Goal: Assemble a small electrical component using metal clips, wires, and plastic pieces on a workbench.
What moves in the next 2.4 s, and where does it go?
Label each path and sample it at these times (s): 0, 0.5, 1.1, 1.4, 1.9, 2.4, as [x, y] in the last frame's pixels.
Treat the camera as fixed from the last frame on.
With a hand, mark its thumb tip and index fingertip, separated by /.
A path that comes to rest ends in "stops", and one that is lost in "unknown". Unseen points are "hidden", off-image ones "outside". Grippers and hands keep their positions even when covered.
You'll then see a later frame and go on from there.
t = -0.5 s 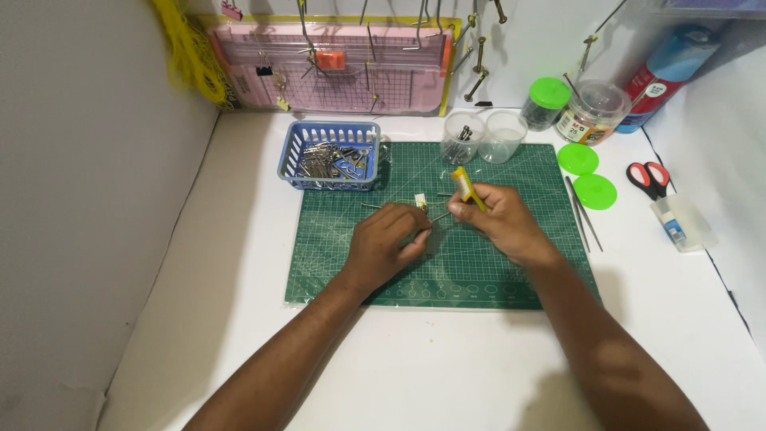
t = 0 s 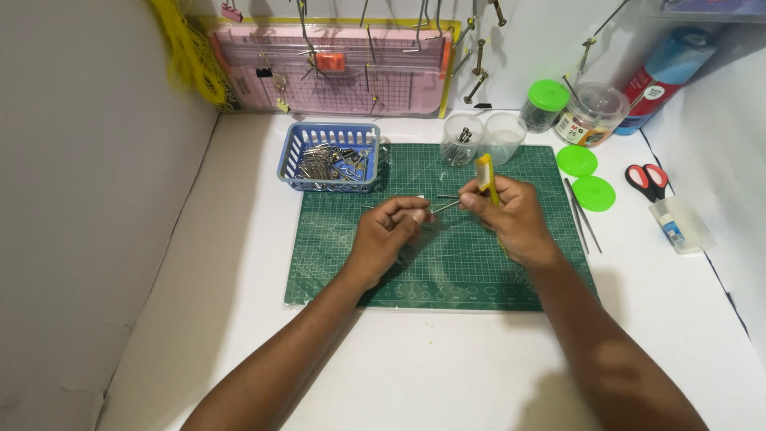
yellow utility knife: [490, 187] [480, 179] [442, 209] [468, 201] [471, 198] [467, 205]
thin metal rod with small white piece: [438, 210] [428, 197] [415, 199] [424, 202] stops
left hand: [421, 216]/[427, 204] [418, 214]/[419, 203] [407, 209]/[410, 194] [415, 208]/[416, 193] [426, 213]/[421, 204] [423, 210]/[417, 201]
right hand: [467, 200]/[464, 193] [497, 177]/[474, 175] [444, 213]/[447, 199] [466, 202]/[470, 192] [472, 198]/[477, 191] [468, 202]/[476, 198]

